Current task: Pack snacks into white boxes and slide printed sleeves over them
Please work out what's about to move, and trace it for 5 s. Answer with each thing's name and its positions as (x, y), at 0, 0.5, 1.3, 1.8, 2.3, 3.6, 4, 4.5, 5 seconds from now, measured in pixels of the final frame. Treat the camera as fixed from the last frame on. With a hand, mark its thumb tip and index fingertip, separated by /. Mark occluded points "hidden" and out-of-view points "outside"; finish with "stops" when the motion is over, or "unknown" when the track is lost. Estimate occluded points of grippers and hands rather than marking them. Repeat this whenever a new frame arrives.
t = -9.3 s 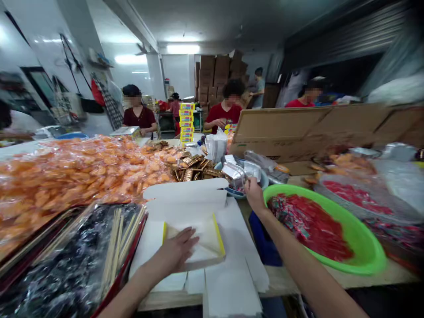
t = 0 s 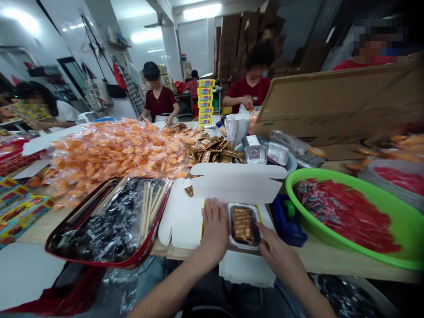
yellow printed snack box with white interior: (231, 218) (232, 218) (232, 224) (233, 235) (233, 244) (234, 215) stops
left hand: (221, 221)/(221, 204) (218, 219)/(213, 201) (209, 209)/(211, 197) (207, 247)/(211, 213) (201, 263)/(207, 232) (207, 213)/(208, 204) (206, 214)/(207, 204) (199, 205)/(197, 195) (200, 202)/(196, 217)
right hand: (264, 239)/(256, 222) (260, 232)/(254, 224) (264, 209)/(259, 210) unknown

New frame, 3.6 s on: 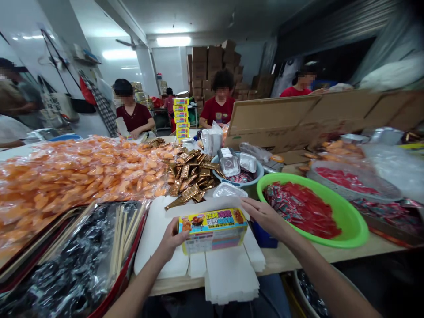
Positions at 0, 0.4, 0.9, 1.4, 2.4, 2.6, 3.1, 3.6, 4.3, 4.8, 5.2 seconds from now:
yellow printed snack box with white interior: (213, 230) (213, 231) (214, 231) (214, 231) (213, 232) (213, 231) (214, 227) (217, 226) (218, 227) (224, 228) (223, 224)
left hand: (188, 232)/(189, 221) (187, 233)/(188, 222) (179, 224)/(176, 213) (180, 221)/(176, 238) (180, 243)/(188, 222) (180, 241)/(190, 226) (193, 241)/(194, 229) (200, 228)/(207, 213) (199, 234)/(209, 222) (208, 238)/(217, 230) (207, 232)/(215, 227)
right hand: (243, 203)/(237, 208) (242, 206)/(233, 206) (239, 230)/(236, 210) (238, 228)/(236, 210) (236, 228)/(231, 215) (237, 231)/(232, 220) (233, 229)/(232, 223) (232, 227)/(233, 223) (235, 228)/(231, 222) (237, 230)/(232, 220) (262, 237)/(280, 224)

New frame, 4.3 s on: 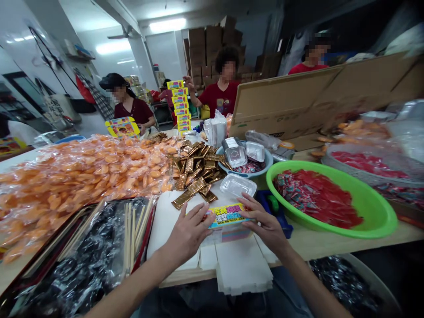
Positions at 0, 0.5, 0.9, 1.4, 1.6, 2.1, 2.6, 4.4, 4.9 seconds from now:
yellow printed snack box with white interior: (227, 221) (234, 222) (233, 218) (236, 218) (236, 219) (234, 220) (235, 216) outside outside
left hand: (208, 229)/(217, 217) (217, 233)/(226, 225) (216, 227)/(225, 222) (216, 227)/(225, 223) (217, 227)/(225, 223) (216, 227)/(226, 221) (219, 224)/(226, 219) outside outside
right hand: (245, 222)/(241, 216) (247, 224)/(242, 214) (274, 228)/(294, 214) (293, 243)/(299, 234) (293, 234)/(296, 237) (306, 248)/(305, 253) (291, 253)/(291, 258) unknown

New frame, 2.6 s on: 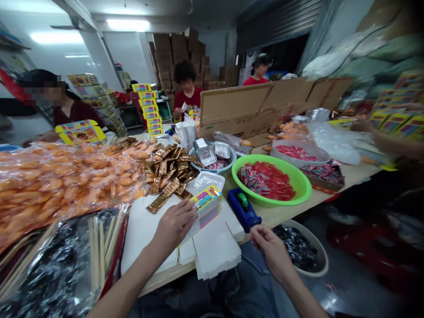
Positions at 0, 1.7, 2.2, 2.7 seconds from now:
yellow printed snack box with white interior: (205, 207) outside outside hidden
left hand: (192, 217)/(198, 211) outside outside outside

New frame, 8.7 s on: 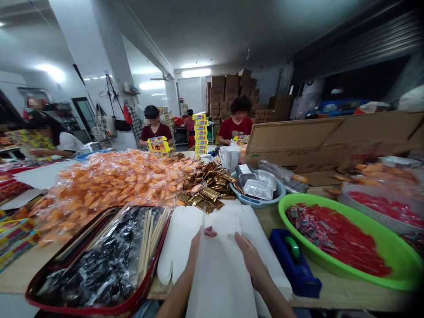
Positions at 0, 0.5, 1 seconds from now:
white cardboard box blank: (222, 265) (217, 278) (230, 291)
right hand: (237, 233)/(231, 234) (236, 234)/(236, 230) (234, 248)/(228, 244)

